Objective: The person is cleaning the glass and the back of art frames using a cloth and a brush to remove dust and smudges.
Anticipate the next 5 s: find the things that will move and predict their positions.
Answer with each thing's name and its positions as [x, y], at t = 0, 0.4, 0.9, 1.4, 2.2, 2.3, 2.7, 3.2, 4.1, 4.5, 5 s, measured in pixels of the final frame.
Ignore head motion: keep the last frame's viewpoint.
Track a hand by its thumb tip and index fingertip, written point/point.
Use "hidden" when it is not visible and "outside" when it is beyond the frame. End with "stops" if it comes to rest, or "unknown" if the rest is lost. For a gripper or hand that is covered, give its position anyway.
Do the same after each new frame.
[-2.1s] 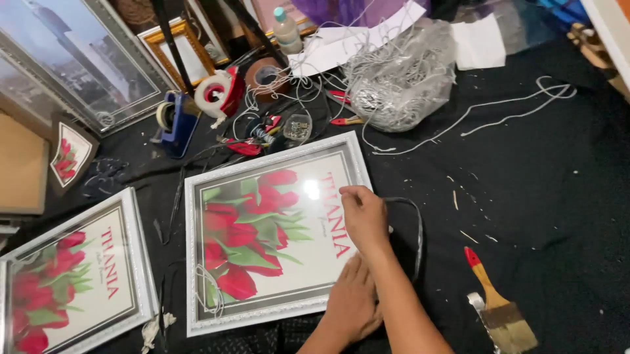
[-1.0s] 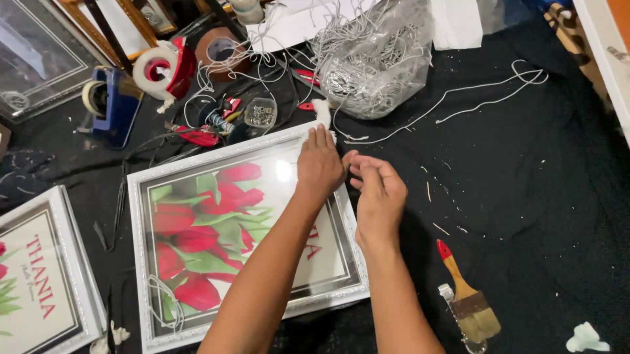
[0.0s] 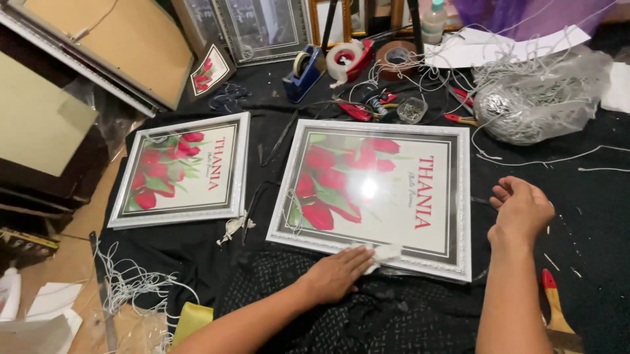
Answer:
white wiping cloth: [379, 256] [274, 213] [292, 177] [315, 111] hidden hidden hidden [458, 134] [399, 252] [279, 226] [286, 185]
left hand: [357, 290]/[373, 260] [327, 262]/[281, 224] [315, 195]/[287, 179] [342, 129]/[309, 118] [438, 259]/[449, 241] [440, 271]/[449, 239] [457, 225]/[459, 206] [465, 163]/[458, 143] [382, 290]/[392, 260] [327, 265]/[285, 231] [312, 204]/[284, 187]
right hand: [513, 185]/[507, 179] [488, 183]/[481, 181] [455, 180]/[449, 177] [434, 162]/[425, 162] [469, 158]/[457, 163] [469, 159]/[455, 163] [479, 158]/[468, 158] [500, 158]/[491, 154] [507, 176]/[502, 173] [509, 175]/[504, 171] [511, 173]/[505, 169]

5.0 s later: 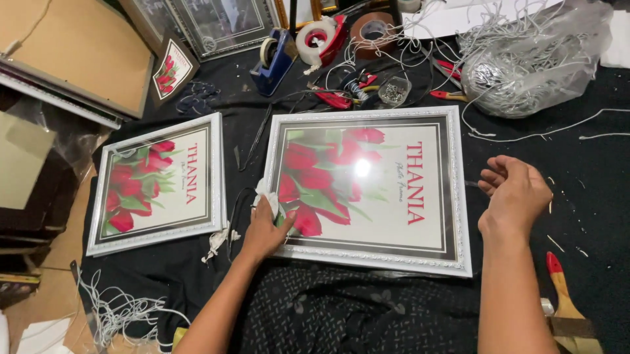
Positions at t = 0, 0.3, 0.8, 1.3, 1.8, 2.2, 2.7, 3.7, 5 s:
white wiping cloth: [264, 196] [274, 142] [280, 113] [393, 104] [444, 162] [352, 226] [390, 234] [280, 218] [472, 166]
left hand: [294, 215]/[264, 197] [303, 157]/[273, 142] [310, 120]/[283, 125] [429, 120]/[389, 124] [472, 206]/[453, 172] [375, 266]/[359, 232] [427, 284]/[404, 249] [309, 237]/[279, 222] [461, 202]/[446, 174]
right hand: [508, 163]/[501, 158] [497, 154]/[487, 150] [500, 149]/[489, 145] [533, 148]/[519, 144] [539, 149]/[526, 145] [542, 161]/[532, 154] [515, 167]/[505, 160] [508, 166]/[497, 159] [451, 160]/[443, 162]

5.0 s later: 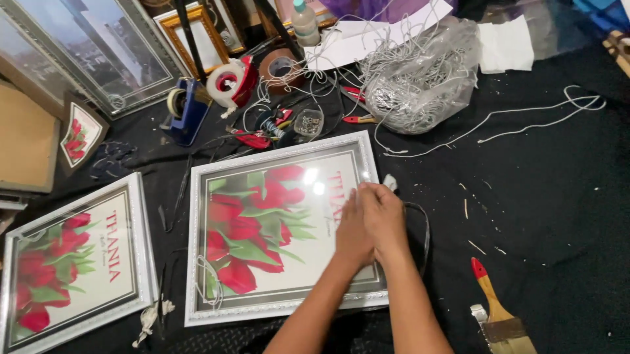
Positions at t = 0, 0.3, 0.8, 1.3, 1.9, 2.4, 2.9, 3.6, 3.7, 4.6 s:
white picture frame with tulip print: [287, 229] [287, 229] [287, 229] [287, 229] [287, 229] [287, 229] [287, 229] [287, 229] [287, 229] [255, 228]
white wiping cloth: [388, 184] [247, 182] [362, 141] [303, 148] [191, 196] [195, 305] [309, 297] [241, 251] [282, 243] [221, 273]
left hand: [384, 222]/[367, 195] [263, 195]/[238, 190] [384, 168]/[353, 149] [316, 161]/[293, 144] [208, 200]/[194, 195] [212, 318]/[191, 312] [347, 327]/[314, 296] [293, 254]/[263, 239] [320, 267]/[312, 240] [185, 222]/[194, 219]
right hand: [360, 186]/[356, 188] [360, 179]/[356, 182] [373, 178]/[364, 179] [375, 182]/[366, 183] [371, 186]/[364, 187] [385, 188]/[378, 188] [406, 189]/[398, 184] [311, 221]/[314, 219] [299, 235]/[302, 233] [204, 321]/[206, 282]

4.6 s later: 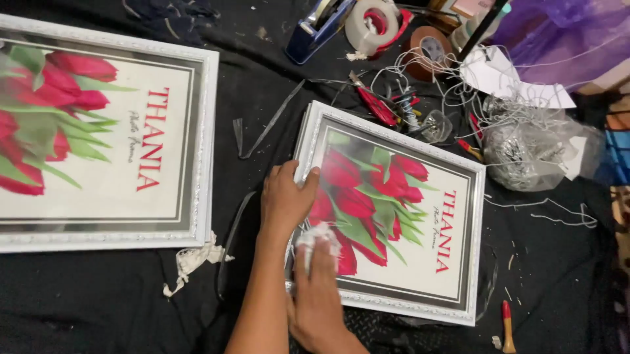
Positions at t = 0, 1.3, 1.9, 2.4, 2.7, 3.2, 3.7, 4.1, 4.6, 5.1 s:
white picture frame with tulip print: [389, 214] [387, 215] [389, 217] [384, 219] [375, 220] [359, 210] [365, 208] [383, 225] [482, 279] [406, 237]
white wiping cloth: [317, 241] [466, 207] [359, 119] [480, 197] [468, 256] [485, 270] [494, 264] stops
left hand: [315, 171]/[296, 163] [301, 147]/[302, 154] [296, 151]/[298, 153] [299, 151]/[296, 153] [300, 156]/[293, 156] [307, 195]/[270, 182] [295, 184]/[267, 189] [298, 173]/[264, 186] [218, 143]/[220, 121] [298, 203]/[297, 178]
right hand: [280, 288]/[300, 246] [443, 196]/[463, 196] [344, 142]/[357, 119] [469, 202]/[481, 189] [463, 278]/[471, 256] [500, 285]/[516, 264] [465, 242]/[469, 243] [486, 231]/[481, 247] outside [515, 240]/[501, 228]

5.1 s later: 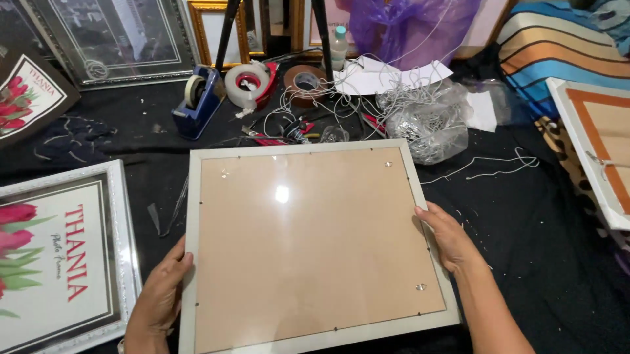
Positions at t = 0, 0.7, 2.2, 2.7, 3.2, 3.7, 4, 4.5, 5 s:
wooden paintbrush with red tip: [484, 298] [484, 298] [404, 285] [319, 291] [202, 317] [307, 271] [282, 243] [231, 248] [346, 220]
left hand: [191, 253]/[200, 231] [224, 238]/[221, 233] [194, 250]/[185, 249] [148, 256]/[151, 249] [161, 245]/[163, 240] [173, 232]/[172, 225] [170, 233]/[169, 232] [181, 229]/[181, 227] [186, 227]/[186, 224]
right hand: [415, 210]/[407, 203] [396, 214]/[392, 208] [393, 284]/[399, 284] [319, 285]/[318, 271] [203, 322]/[201, 306] [302, 275]/[306, 261] [285, 242]/[287, 231] [216, 251]/[220, 239] [344, 217]/[354, 219]

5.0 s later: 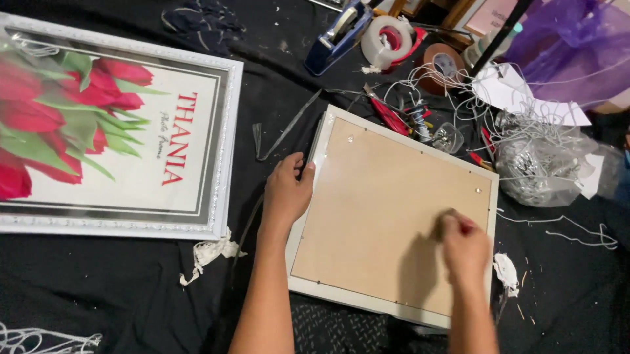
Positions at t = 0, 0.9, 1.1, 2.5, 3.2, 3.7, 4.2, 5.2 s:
wooden paintbrush with red tip: [451, 222] [356, 153] [430, 144] [357, 130] [438, 318] [484, 309] [503, 167] [490, 248]
left hand: [310, 163]/[299, 157] [314, 181]/[304, 162] [314, 183]/[301, 164] [310, 157]/[298, 151] [441, 325]/[436, 320] [483, 313]/[475, 309] [510, 159]/[517, 151] [499, 257]/[487, 244]
right hand: [448, 219]/[450, 223] [357, 151]/[358, 144] [430, 137]/[431, 133] [356, 129]/[352, 121] [487, 287]/[486, 260] [589, 277]/[573, 267] [575, 249]/[563, 239] [586, 263]/[577, 253]

